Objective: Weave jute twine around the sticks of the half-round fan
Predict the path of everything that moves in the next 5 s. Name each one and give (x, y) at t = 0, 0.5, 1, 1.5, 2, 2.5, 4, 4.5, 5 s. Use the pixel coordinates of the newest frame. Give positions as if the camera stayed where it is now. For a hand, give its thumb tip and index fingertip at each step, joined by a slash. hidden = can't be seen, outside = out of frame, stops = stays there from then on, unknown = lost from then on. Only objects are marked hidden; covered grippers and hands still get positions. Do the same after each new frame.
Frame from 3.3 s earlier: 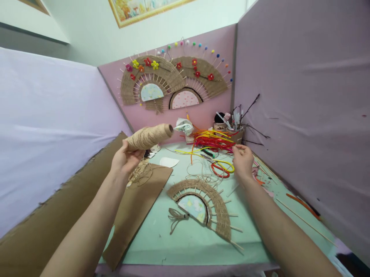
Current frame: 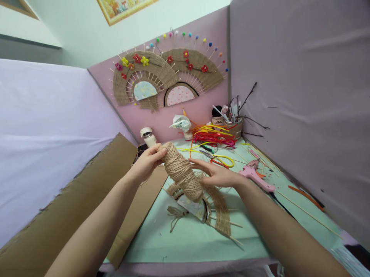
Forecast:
spool of jute twine: (182, 173) (170, 151) (151, 134) (175, 172) (157, 151) (143, 134) (184, 160) (159, 153) (162, 132)
loose length of jute twine: (207, 177) (206, 175) (208, 173) (207, 174) (209, 176) (209, 170) (215, 174) (210, 174) (204, 169)
left hand: (167, 150)/(169, 150) (148, 137)/(152, 139) (131, 135)/(139, 135) (160, 145)/(163, 146) unknown
right hand: (202, 181)/(188, 161) (205, 156)/(206, 164) (240, 137)/(239, 142) (209, 150)/(208, 140) (199, 160)/(206, 171) (234, 136)/(231, 146) (206, 153)/(204, 158) (234, 134)/(230, 142) (228, 137)/(228, 140)

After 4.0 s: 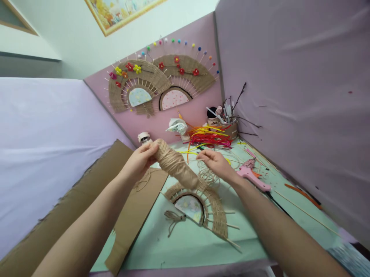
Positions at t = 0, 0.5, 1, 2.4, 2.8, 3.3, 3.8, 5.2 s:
spool of jute twine: (176, 165) (154, 159) (159, 137) stops
half-round woven jute fan: (197, 202) (197, 202) (197, 202) (197, 202) (197, 202) (164, 204) (154, 171) (157, 172)
loose length of jute twine: (208, 177) (204, 176) (199, 172) (199, 177) (195, 172) (198, 174) (205, 180) (192, 184)
left hand: (161, 146)/(160, 148) (147, 149)/(142, 153) (153, 127)/(152, 130) (185, 237)/(187, 227) (193, 211)/(195, 215) (155, 206)/(157, 201) (138, 178)/(147, 170) (147, 179)/(147, 176)
right hand: (199, 157)/(197, 161) (225, 136)/(223, 144) (220, 139)/(221, 141) (199, 171)/(198, 166) (195, 182)/(198, 181) (205, 164)/(202, 165) (221, 172)/(213, 164) (163, 146)/(166, 148)

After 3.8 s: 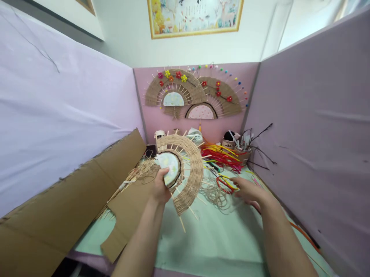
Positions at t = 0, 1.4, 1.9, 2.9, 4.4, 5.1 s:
half-round woven jute fan: (180, 168) (176, 170) (174, 169) (163, 168) (161, 169) (160, 166)
loose length of jute twine: (216, 193) (213, 191) (211, 191) (207, 192) (185, 196) (190, 202)
left hand: (170, 169)/(176, 165) (168, 173)/(168, 170) (165, 173)/(166, 170) (155, 173)/(155, 171) (154, 175)/(154, 173) (173, 178)/(179, 168)
right hand: (234, 190)/(228, 180) (196, 149)/(195, 151) (194, 151)/(193, 155) (185, 164)/(184, 165) (182, 188)/(179, 182) (189, 182)/(183, 183)

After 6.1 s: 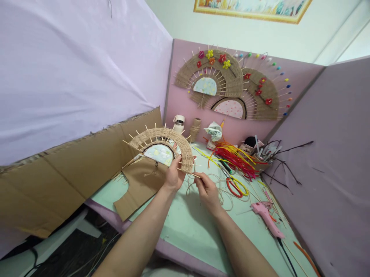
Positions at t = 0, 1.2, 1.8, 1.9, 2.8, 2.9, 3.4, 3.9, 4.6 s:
half-round woven jute fan: (162, 146) (177, 149) (179, 150) (179, 150) (186, 152) (187, 152) (188, 152) stops
loose length of jute twine: (215, 191) (207, 183) (210, 187) (210, 188) (214, 192) stops
left hand: (182, 155)/(187, 150) (192, 162)/(201, 161) (191, 161)/(198, 157) (191, 160)/(199, 158) (193, 168)/(202, 164) (193, 169)/(203, 164) (194, 172)/(204, 168) (195, 172)/(205, 168) (194, 172)/(202, 166)
right hand: (197, 179)/(192, 175) (207, 173)/(204, 173) (212, 171)/(210, 173) (212, 172)/(210, 173) (213, 170)/(212, 173) (211, 172)/(211, 174) (209, 172)/(209, 176) (210, 172)/(208, 175) (218, 169)/(216, 170)

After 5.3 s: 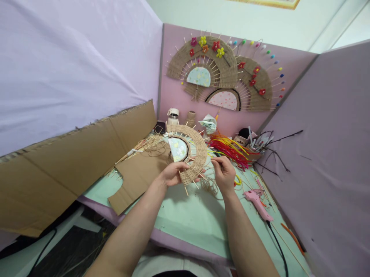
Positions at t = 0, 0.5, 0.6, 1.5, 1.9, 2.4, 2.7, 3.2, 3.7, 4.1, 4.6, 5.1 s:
half-round woven jute fan: (187, 148) (187, 148) (187, 148) (192, 151) (194, 153) (196, 155) (199, 159) (196, 155) (202, 160) (207, 157) (201, 161) (193, 163)
loose length of jute twine: (209, 185) (209, 185) (209, 184) (212, 184) (212, 184) (214, 185) (218, 187) (216, 185) (218, 188) (222, 189) (220, 188) (213, 184)
left hand: (189, 168)/(200, 162) (187, 169)/(199, 162) (187, 170)/(199, 163) (185, 175)/(198, 170) (186, 177)/(197, 172) (186, 179)/(198, 172) (185, 183)/(198, 177) (190, 175)/(199, 172) (197, 182)/(201, 177) (176, 148)/(173, 161) (194, 143)/(192, 148) (187, 147)/(186, 150)
right hand: (213, 160)/(211, 161) (212, 161)/(211, 162) (213, 161)/(213, 161) (217, 160)/(215, 160) (220, 159)/(220, 159) (229, 158)/(228, 157) (220, 157)/(219, 158) (222, 157)/(216, 155) (224, 154)/(225, 164) (232, 153)/(232, 162) (225, 154)/(225, 163) (213, 156)/(216, 167)

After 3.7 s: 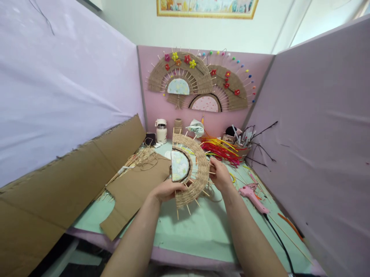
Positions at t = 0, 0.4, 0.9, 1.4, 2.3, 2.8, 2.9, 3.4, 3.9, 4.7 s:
half-round woven jute fan: (190, 166) (195, 162) (190, 168) (183, 171) (170, 186) (168, 191) (167, 192) (168, 194) (168, 197) (169, 204)
loose length of jute twine: (210, 192) (213, 192) (212, 192) (204, 189) (199, 169) (203, 180) (204, 182) (205, 186) stops
left hand: (188, 190)/(193, 183) (164, 159)/(163, 173) (181, 151)/(179, 157) (176, 156)/(176, 159) (175, 168)/(177, 167) (176, 172)/(178, 172) (176, 173)/(179, 172) (177, 175)/(181, 172) (178, 179)/(183, 177) (179, 184)/(186, 182)
right hand: (210, 157)/(213, 166) (217, 155)/(219, 164) (210, 157)/(213, 165) (200, 161)/(206, 171) (191, 173)/(193, 175) (198, 168)/(199, 170) (198, 168)/(199, 170) (195, 170)/(195, 172) (198, 166)/(198, 168) (196, 169)/(194, 171)

